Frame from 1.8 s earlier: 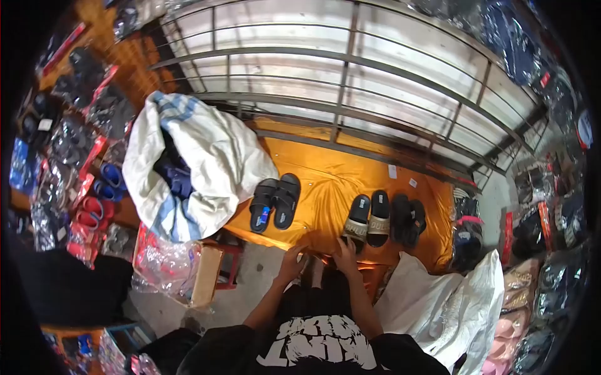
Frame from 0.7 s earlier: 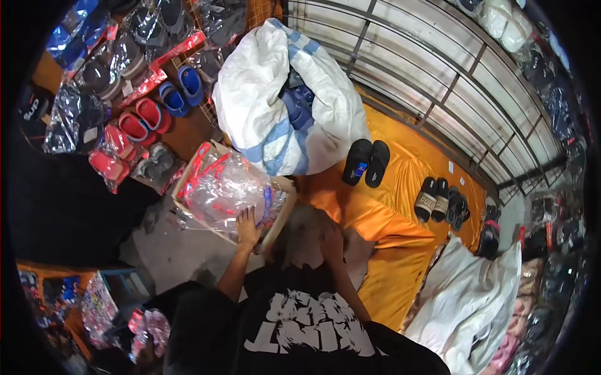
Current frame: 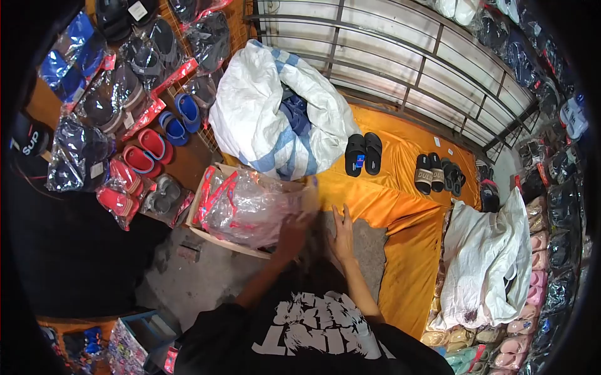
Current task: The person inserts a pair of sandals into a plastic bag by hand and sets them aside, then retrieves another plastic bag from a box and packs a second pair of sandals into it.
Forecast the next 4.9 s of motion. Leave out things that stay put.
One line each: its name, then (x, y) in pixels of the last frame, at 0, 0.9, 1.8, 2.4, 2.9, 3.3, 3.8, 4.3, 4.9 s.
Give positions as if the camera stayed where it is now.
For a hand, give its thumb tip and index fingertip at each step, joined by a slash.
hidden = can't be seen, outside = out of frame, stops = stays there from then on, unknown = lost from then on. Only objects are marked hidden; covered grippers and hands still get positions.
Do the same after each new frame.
clear plastic bag with blue header: (263, 208) (369, 196) (406, 163) (424, 119) (406, 135) (401, 138) (402, 139) (403, 145) (409, 147)
left hand: (306, 227)/(312, 217) (360, 196)/(367, 190) (428, 148)/(431, 139) (427, 104)/(430, 99) (400, 141)/(401, 139) (397, 150)/(400, 146) (395, 143)/(396, 142) (398, 135)/(398, 126) (410, 152)/(416, 143)
right hand: (330, 230)/(331, 211) (400, 217)/(404, 209) (437, 160)/(438, 154) (447, 117)/(458, 105) (428, 150)/(427, 144) (422, 158)/(422, 153) (428, 156)/(428, 155) (431, 154)/(430, 150) (431, 150)/(432, 139)

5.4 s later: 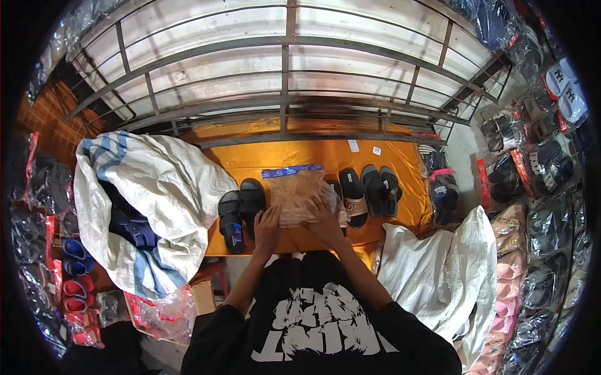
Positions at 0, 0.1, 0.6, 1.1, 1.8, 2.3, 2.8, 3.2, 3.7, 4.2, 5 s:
clear plastic bag with blue header: (298, 196) (299, 196) (312, 196) (328, 186) (335, 187) (321, 189) (304, 197) (307, 187) (305, 192) (307, 200) (355, 178)
black slide sandal with gold strap: (334, 204) (334, 204) (334, 204) (334, 204) (334, 204) (334, 204) (334, 204) (334, 204) (334, 204) (334, 204) (389, 199)
black slide sandal with gold strap: (353, 198) (353, 198) (353, 198) (353, 198) (353, 198) (353, 198) (355, 205) (353, 188) (358, 195) (355, 197) (406, 192)
left hand: (277, 223)/(278, 206) (283, 223)/(285, 207) (299, 229)/(298, 211) (306, 221)/(306, 206) (320, 214)/(319, 199) (300, 217)/(297, 200) (293, 229)/(288, 215) (291, 222)/(286, 207) (299, 227)/(294, 212) (306, 241)/(304, 226) (329, 190)/(323, 176)
right hand: (303, 221)/(306, 201) (303, 222)/(307, 202) (330, 220)/(328, 205) (358, 202)/(356, 186) (364, 222)/(371, 199) (357, 218)/(358, 198) (349, 220)/(347, 211) (357, 197)/(361, 193) (357, 218)/(360, 198) (350, 209)/(343, 196) (407, 202)/(405, 187)

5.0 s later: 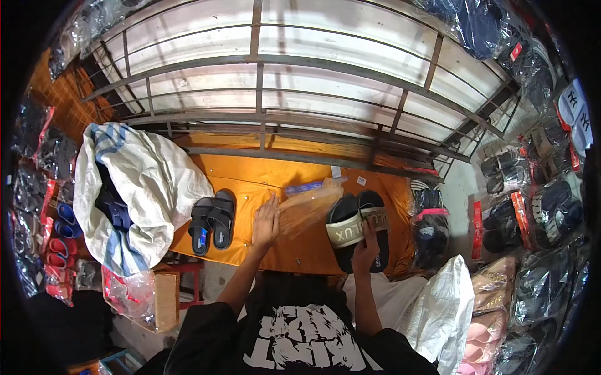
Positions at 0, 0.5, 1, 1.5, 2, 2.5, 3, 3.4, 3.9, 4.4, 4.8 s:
clear plastic bag with blue header: (308, 204) (311, 189) (307, 175) (319, 193) (322, 205) (317, 195) (316, 172) (320, 165) (333, 154) (310, 151) (311, 141)
black slide sandal with gold strap: (345, 232) (346, 233) (344, 235) (352, 245) (330, 255) (321, 252) (323, 229) (325, 215) (324, 209) (307, 199) (307, 185)
black slide sandal with gold strap: (374, 228) (377, 220) (377, 227) (383, 241) (358, 244) (348, 241) (355, 217) (360, 205) (362, 201) (346, 184) (349, 172)
left hand: (277, 212)/(274, 197) (260, 199)/(251, 177) (272, 209)/(273, 189) (292, 205)/(295, 185) (312, 205)/(313, 191) (306, 208)/(310, 194) (313, 225)/(326, 208) (314, 232)/(333, 217) (298, 215)/(309, 198) (298, 228)/(321, 224) (304, 238)/(326, 235)
right hand: (365, 239)/(364, 222) (369, 239)/(372, 218) (365, 240)/(364, 222) (368, 251)/(370, 236) (349, 261)/(346, 245) (338, 256)/(334, 240) (343, 237)/(340, 218) (344, 226)/(345, 207) (344, 221)/(348, 203) (331, 208)/(335, 188) (323, 196)/(345, 173)

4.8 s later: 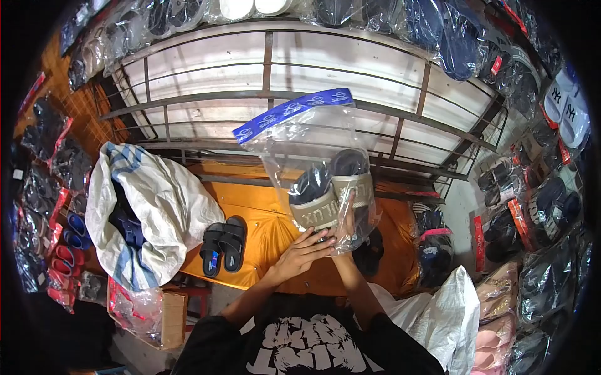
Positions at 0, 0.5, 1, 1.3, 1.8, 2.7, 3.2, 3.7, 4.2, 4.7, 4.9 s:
clear plastic bag with blue header: (317, 167) (312, 180) (326, 205) (314, 225) (299, 219) (294, 239) (295, 239) (293, 240) (295, 239) (289, 235) (289, 235)
black slide sandal with gold strap: (315, 206) (307, 201) (309, 210) (302, 227) (289, 222) (284, 240) (284, 240) (284, 243) (284, 242) (278, 236) (278, 236)
black slide sandal with gold strap: (352, 195) (340, 190) (345, 221) (331, 230) (313, 224) (307, 237) (306, 237) (306, 240) (306, 240) (299, 235) (299, 235)
left hand: (313, 254)/(332, 249) (302, 260)/(321, 259) (294, 254)/(307, 249) (295, 272)/(306, 265) (279, 253)/(285, 245) (268, 285)/(269, 280) (284, 269)/(270, 248) (289, 273)/(279, 253) (281, 265)/(277, 256) (270, 275)/(261, 259) (284, 270)/(270, 256)
right hand: (330, 215)/(348, 194) (329, 205)/(336, 180) (318, 219)/(329, 196) (318, 226)/(324, 207) (300, 220)/(306, 206) (322, 283)/(318, 276) (305, 269)/(320, 242) (312, 274)/(315, 247) (316, 265)/(312, 255) (309, 274)/(311, 258) (294, 266)/(305, 251)

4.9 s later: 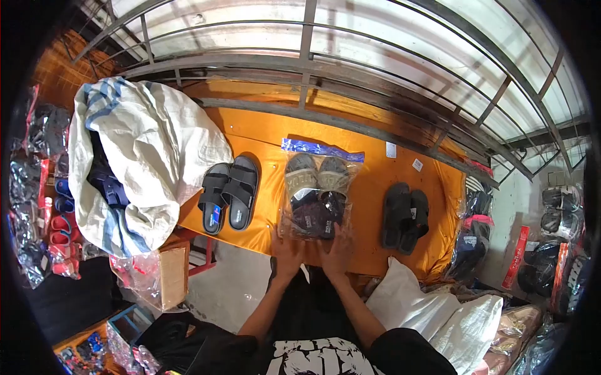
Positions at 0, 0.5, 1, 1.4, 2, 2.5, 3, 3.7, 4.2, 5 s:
clear plastic bag with blue header: (317, 191) (319, 186) (320, 181) (389, 190) (455, 204) (457, 193) stops
black slide sandal with gold strap: (302, 190) (303, 189) (306, 182) (373, 189) (444, 202) (447, 192) stops
black slide sandal with gold strap: (332, 193) (335, 189) (335, 185) (403, 201) (464, 212) (464, 203) (463, 200) stops
dark grey thong sandal: (395, 215) (395, 215) (395, 215) (395, 215) (395, 215) (395, 215) (395, 215) (395, 215) (392, 216) (283, 208)
dark grey thong sandal: (415, 221) (415, 221) (415, 221) (415, 221) (415, 221) (415, 221) (415, 221) (415, 221) (411, 226) (316, 216)
left hand: (306, 243)/(289, 222) (316, 227)/(295, 210) (308, 213)/(296, 196) (364, 226)/(362, 207) (440, 229)/(444, 212) (444, 226)/(448, 207) (431, 210)/(439, 193) (436, 217)/(446, 197) (403, 229)/(408, 209) (270, 220)/(271, 203)
right hand: (320, 241)/(338, 223) (322, 227)/(337, 210) (319, 223)/(337, 201) (374, 234)/(399, 220) (449, 232)/(463, 223) (452, 224)/(463, 218) (438, 225)/(454, 215) (440, 217)/(454, 213) (413, 226)/(421, 218) (310, 219)/(313, 211)

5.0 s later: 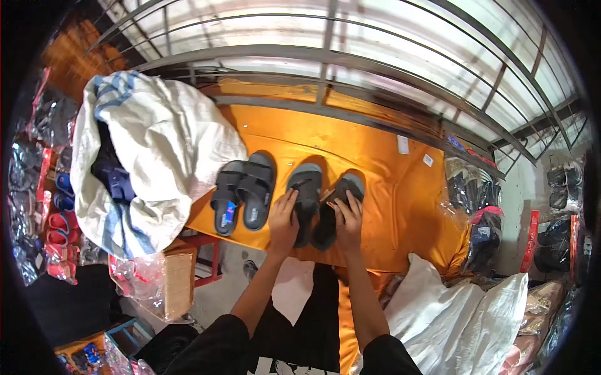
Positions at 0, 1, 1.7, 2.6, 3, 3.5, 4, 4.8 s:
dark grey thong sandal: (302, 202) (275, 208) stops
dark grey thong sandal: (338, 209) (305, 210) stops
clear plastic bag with red header: hidden (134, 273) (134, 273) (108, 277) (91, 284) (105, 305) (204, 370) (229, 255)
left hand: (292, 212)/(295, 192) (163, 324)/(161, 314) (132, 297)/(127, 287) (117, 295)/(105, 281) (88, 290)/(85, 285) (95, 288)/(93, 284) (196, 360)/(202, 365) (220, 306)/(186, 255)
right hand: (335, 208)/(337, 200) (186, 328)/(183, 319) (145, 315)/(143, 306) (125, 301)/(120, 294) (123, 323)/(117, 319) (136, 346)/(128, 343) outside (306, 310)/(305, 318)

